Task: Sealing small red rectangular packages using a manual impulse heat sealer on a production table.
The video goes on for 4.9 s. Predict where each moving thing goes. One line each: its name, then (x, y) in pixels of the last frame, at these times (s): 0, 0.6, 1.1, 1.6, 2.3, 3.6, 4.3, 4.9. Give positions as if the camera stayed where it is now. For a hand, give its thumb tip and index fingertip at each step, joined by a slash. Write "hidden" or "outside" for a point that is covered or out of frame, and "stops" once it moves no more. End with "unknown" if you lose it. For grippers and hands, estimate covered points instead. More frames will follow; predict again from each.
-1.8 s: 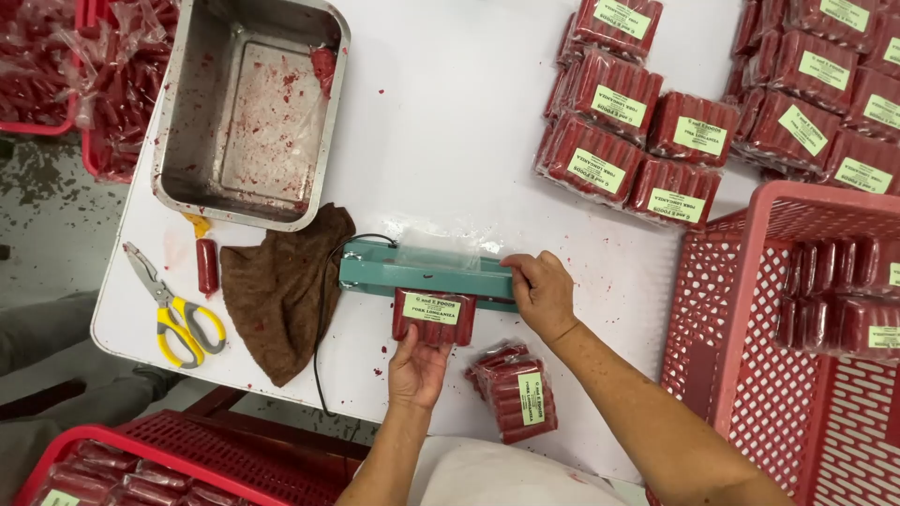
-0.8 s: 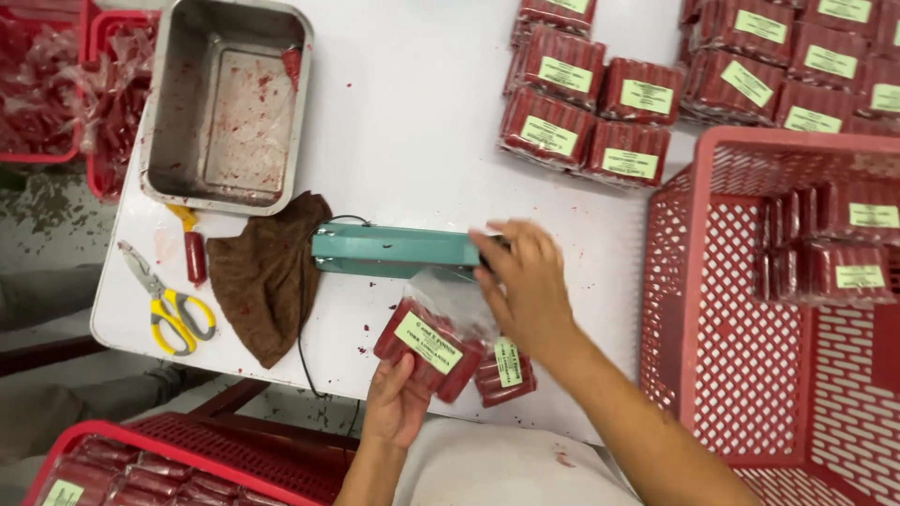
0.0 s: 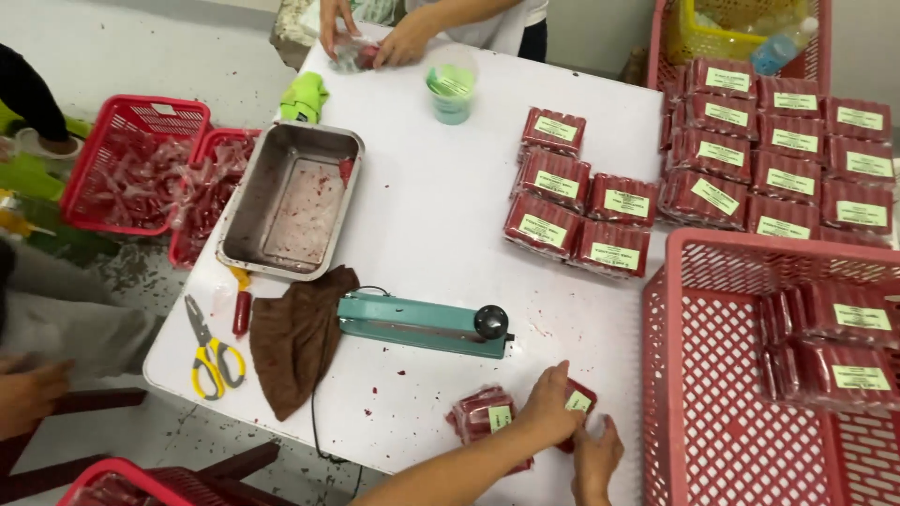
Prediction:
red sausage pack with label: (491, 426) (475, 443) (438, 460) (441, 395) (418, 359) (411, 353) (412, 352) (434, 382)
left hand: (580, 415)/(564, 362) (473, 423)/(462, 417) (434, 431)/(456, 426) (431, 387)/(437, 375) (403, 380)/(399, 371) (394, 363)/(400, 352) (402, 363)/(406, 352) (422, 383)/(424, 364)
right hand: (581, 417)/(609, 417) (503, 436)/(503, 423) (489, 434)/(500, 423) (455, 323)/(459, 317) (477, 306)/(469, 300) (484, 314)/(471, 308) (487, 313)/(474, 306) (477, 329)/(473, 301)

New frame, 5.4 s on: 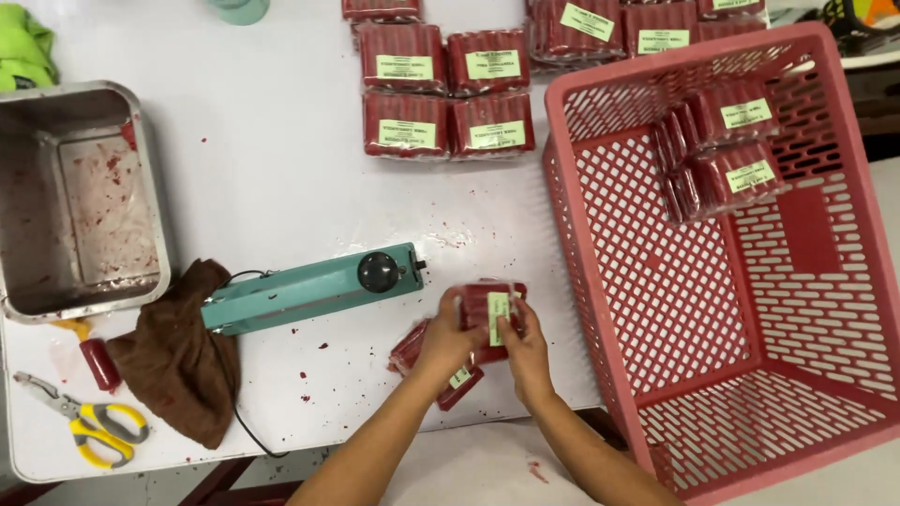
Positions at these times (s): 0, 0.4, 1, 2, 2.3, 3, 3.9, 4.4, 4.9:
teal impulse heat sealer: (312, 290) (312, 290) (312, 290) (312, 290) (310, 290) (326, 290) stops
red sausage pack with label: (442, 368) (442, 368) (405, 412) (364, 404) (372, 354) (328, 331) (327, 329) stops
left hand: (504, 333)/(466, 287) (469, 330)/(453, 296) (377, 380)/(397, 370) (341, 402)/(354, 380) (349, 345)/(353, 331) (308, 344)/(302, 330) stops
right hand: (495, 315)/(511, 296) (508, 328)/(533, 296) (417, 387)/(402, 370) (415, 344)/(408, 315) (357, 268)/(354, 248) (367, 252)/(357, 245) (376, 250)/(364, 247) stops

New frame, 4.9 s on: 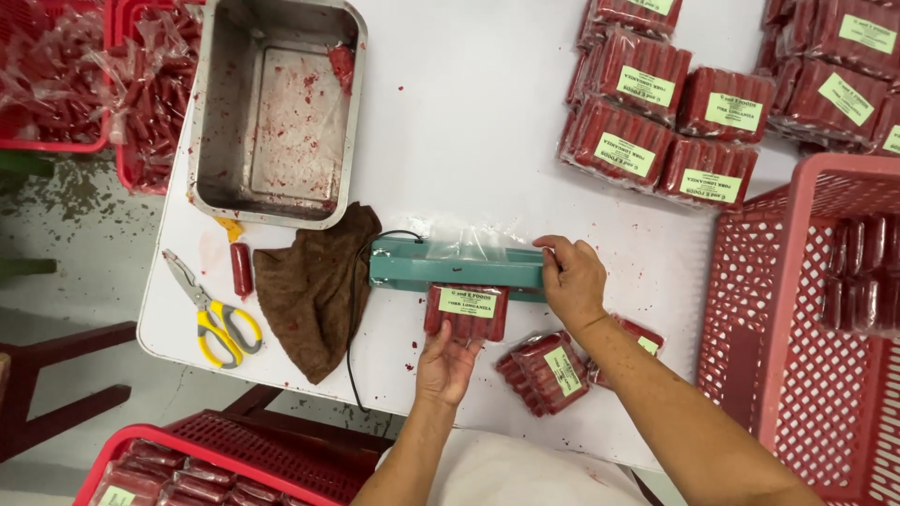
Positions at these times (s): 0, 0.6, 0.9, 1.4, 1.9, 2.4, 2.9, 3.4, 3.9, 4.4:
red sausage pack with label: (465, 311) (496, 362) (585, 398) (653, 358) (627, 362) stops
red sausage pack with label: (550, 372) (550, 372) (550, 372) (550, 372) (541, 377) (503, 420) (508, 354) (465, 342) (454, 400) (461, 413)
left hand: (448, 321)/(440, 302) (469, 359)/(467, 335) (554, 394)/(553, 365) (640, 365)/(616, 313) (535, 375)/(521, 361) (498, 396)/(501, 375) (505, 339)/(499, 326) (442, 341)/(446, 319) (425, 401)/(447, 360) (433, 413)/(455, 372)
right hand: (550, 252)/(539, 247) (538, 272)/(541, 249) (587, 402)/(597, 347) (637, 367)/(674, 344) (556, 369)/(561, 327) (538, 384)/(543, 383) (584, 278)/(587, 256) (545, 272)/(541, 261) (549, 345)/(532, 324) (506, 391)/(488, 334)

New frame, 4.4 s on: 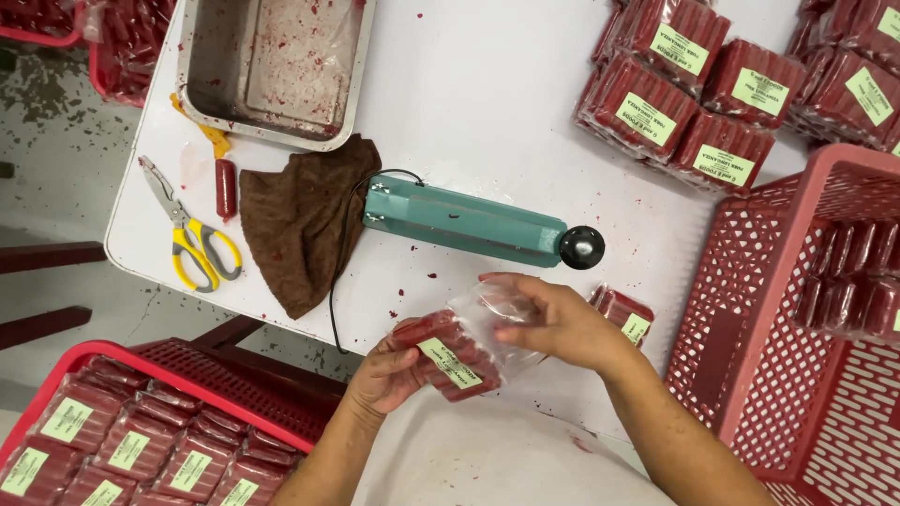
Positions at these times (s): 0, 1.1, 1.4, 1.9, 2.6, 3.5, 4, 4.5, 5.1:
red sausage pack with label: (447, 356) (459, 362) (434, 350) (459, 269) (461, 264) stops
left hand: (418, 353)/(444, 318) (435, 354)/(446, 325) (415, 344)/(424, 315) (434, 270)/(436, 251) (436, 266)/(430, 249) (439, 265)/(436, 248) (438, 266)/(433, 250) stops
right hand: (497, 338)/(484, 282) (499, 352)/(491, 331) (593, 260)/(597, 234) (515, 214)/(514, 201) (550, 208)/(538, 194) stops

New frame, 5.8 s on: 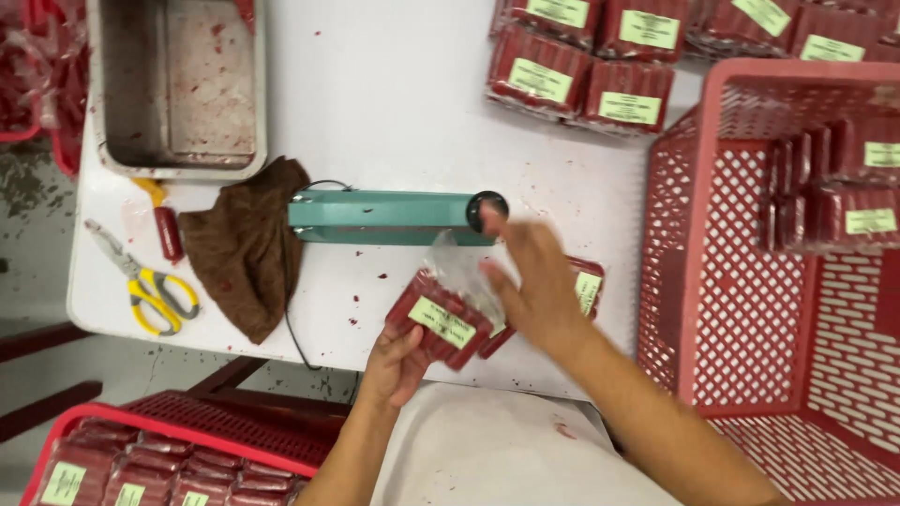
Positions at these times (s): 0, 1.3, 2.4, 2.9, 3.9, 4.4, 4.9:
red sausage pack with label: (440, 320) (579, 289) stops
red sausage pack with label: (494, 332) (484, 326) (432, 322) (429, 335) (439, 342) (409, 338) (435, 280)
left hand: (421, 324)/(423, 296) (478, 327)/(469, 304) (412, 304)/(421, 287) (398, 327)/(412, 294) (410, 336)/(420, 307) (384, 326)/(390, 300) (395, 259)/(409, 245)
right hand: (483, 265)/(483, 212) (506, 328)/(516, 318) (565, 233)/(553, 214) (518, 304)/(514, 272) (502, 348)/(479, 303) (533, 298)/(528, 260) (426, 213)/(422, 195)

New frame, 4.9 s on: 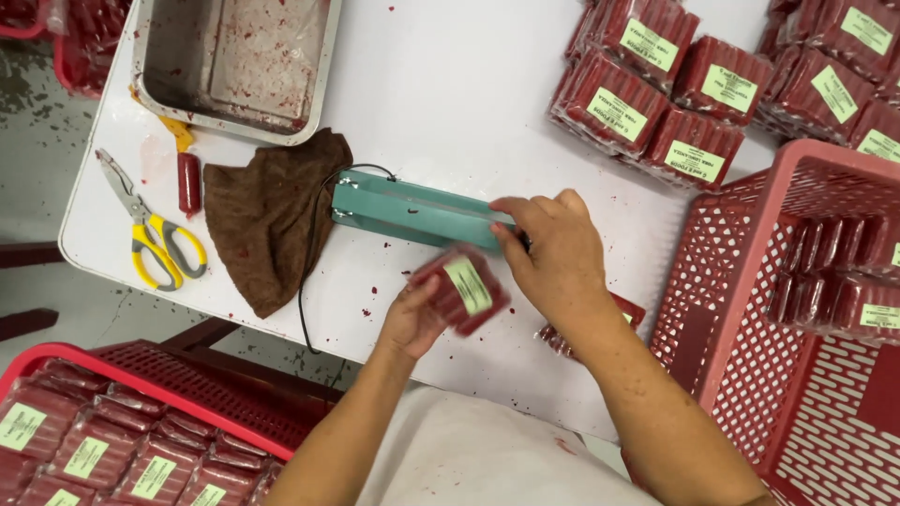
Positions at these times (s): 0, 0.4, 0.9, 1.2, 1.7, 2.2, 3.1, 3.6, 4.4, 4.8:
teal impulse heat sealer: (433, 216) (439, 219) (434, 219) (433, 218) (432, 220) (432, 221) (431, 216) (442, 214) (476, 223) (476, 223)
red sausage pack with label: (461, 288) (435, 261) (433, 260) (433, 260) (434, 260) (433, 259) (434, 258) (440, 276) (625, 334) (628, 335)
left hand: (443, 266)/(455, 253) (408, 257)/(419, 240) (409, 261)/(415, 243) (410, 261)/(416, 244) (415, 261)/(417, 243) (417, 262)/(418, 243) (418, 263)/(417, 245) (424, 282)/(423, 258) (646, 335)/(621, 311) (651, 331)/(634, 306)
right hand: (497, 230)/(496, 211) (525, 209)/(513, 204) (524, 206)/(513, 199) (524, 207)/(513, 201) (526, 212)/(513, 205) (525, 212)/(512, 205) (526, 210)/(512, 204) (534, 204)/(522, 185) (654, 360)/(668, 349) (684, 334)/(640, 306)

